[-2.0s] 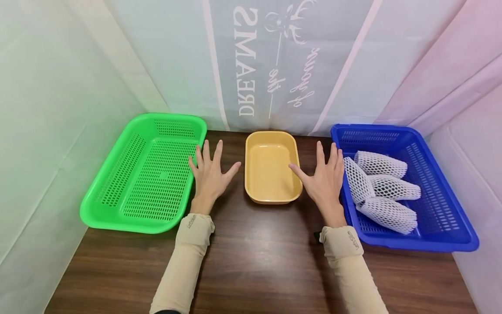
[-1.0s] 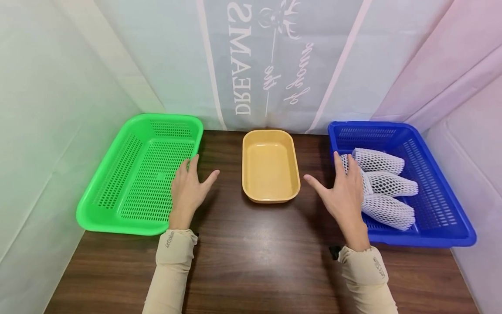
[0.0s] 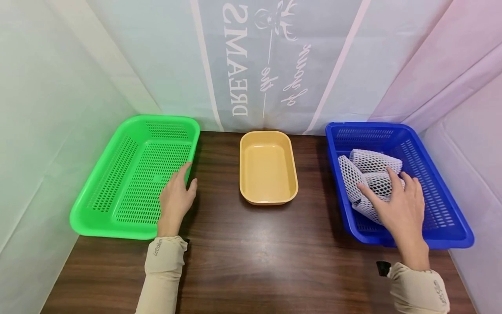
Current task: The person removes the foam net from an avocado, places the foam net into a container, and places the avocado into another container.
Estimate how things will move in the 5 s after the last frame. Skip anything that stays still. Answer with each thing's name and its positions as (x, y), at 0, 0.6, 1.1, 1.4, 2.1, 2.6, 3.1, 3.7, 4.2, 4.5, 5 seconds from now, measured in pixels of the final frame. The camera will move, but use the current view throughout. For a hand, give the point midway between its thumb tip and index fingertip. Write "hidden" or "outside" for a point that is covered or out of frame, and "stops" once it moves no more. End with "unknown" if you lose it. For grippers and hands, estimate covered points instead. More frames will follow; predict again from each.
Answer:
white foam net sleeve: (370, 210) (370, 210) (370, 210) (370, 210) (370, 203) (369, 199) (373, 193) (376, 183) (379, 181) (378, 176) (372, 165)
dark green avocado: (383, 211) (383, 211) (383, 211) (383, 211) (377, 208) (379, 207) (386, 203) (393, 197) (398, 197) (399, 192) (396, 187)
left hand: (195, 171) (192, 171) (191, 177) (189, 183) (189, 190) stops
right hand: (384, 177) (383, 193) (380, 205) (380, 210) (384, 212) (386, 209) (393, 205) (400, 197) (404, 196) (402, 193) (400, 186)

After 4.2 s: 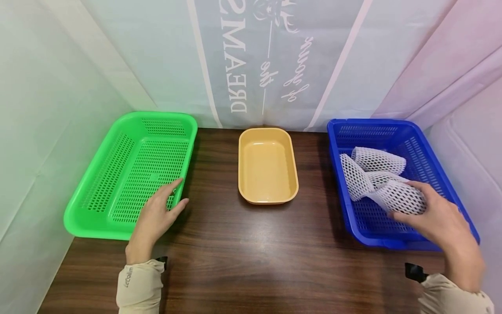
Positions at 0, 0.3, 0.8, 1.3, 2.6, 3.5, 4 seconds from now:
white foam net sleeve: (398, 198) (400, 193) (398, 188) (382, 186) (342, 192) (322, 199) (309, 206)
dark green avocado: (404, 199) (405, 194) (403, 189) (387, 187) (347, 193) (327, 199) (313, 207)
left hand: (186, 190) (186, 191) (186, 191) (187, 190) (197, 194) (207, 196) (212, 198)
right hand: (409, 196) (407, 193) (405, 186) (387, 187) (348, 194) (328, 200) (316, 207)

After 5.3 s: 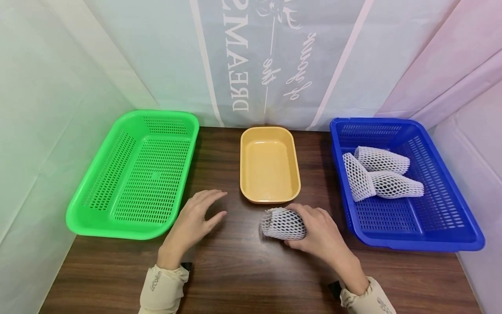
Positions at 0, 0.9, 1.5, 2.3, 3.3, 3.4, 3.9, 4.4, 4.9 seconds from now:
white foam net sleeve: (283, 224) (274, 229) stops
dark green avocado: (286, 224) (277, 229) (278, 230) (278, 230) (272, 227) (271, 227) (267, 226) (264, 226) (259, 224)
left hand: (229, 205) (238, 214) (247, 220) (262, 229) (268, 227) stops

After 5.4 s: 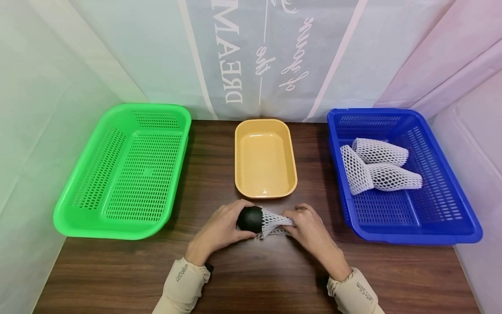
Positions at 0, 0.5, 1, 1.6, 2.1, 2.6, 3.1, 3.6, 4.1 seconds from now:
white foam net sleeve: (275, 222) (279, 219) (282, 215) (282, 213) (278, 201) (278, 188) (278, 181) (276, 180) (274, 177)
dark green avocado: (253, 219) (247, 216) (239, 214) (229, 210) (221, 206) (207, 200) (187, 194) (177, 193) (159, 191)
left hand: (259, 223) (250, 219) (241, 218) (230, 215) (221, 211) (207, 204) (187, 199) (175, 197) (159, 197)
right hand: (286, 228) (292, 226) (298, 223) (298, 218) (294, 206) (294, 193) (293, 186) (289, 183) (288, 182)

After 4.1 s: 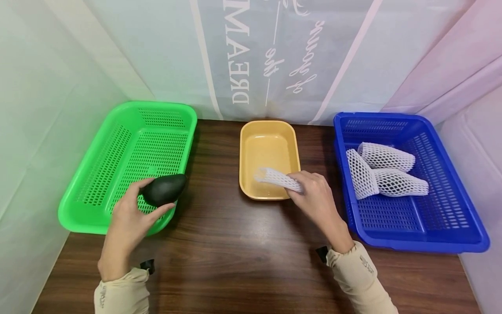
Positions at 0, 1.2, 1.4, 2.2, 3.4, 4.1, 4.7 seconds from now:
white foam net sleeve: (278, 179) (274, 171) (273, 173) (266, 182) (272, 177) stops
dark green avocado: (164, 189) (152, 200) (153, 202) (154, 204) (161, 204) stops
left hand: (163, 195) (151, 203) (152, 205) (154, 205) (157, 203) (163, 198) (176, 201)
right hand: (292, 184) (287, 174) (284, 175) (276, 179) (283, 183) (290, 189) (301, 192)

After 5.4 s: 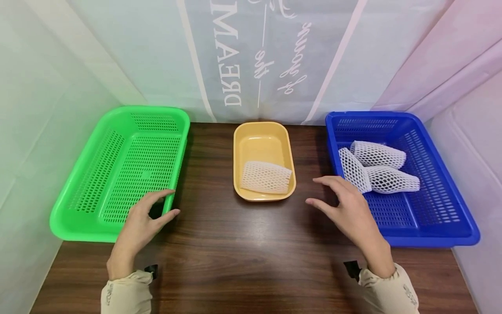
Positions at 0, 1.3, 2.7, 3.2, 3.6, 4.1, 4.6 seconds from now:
right hand: (317, 192) (385, 187) (398, 181) (396, 181) (401, 181) (396, 178) (392, 178)

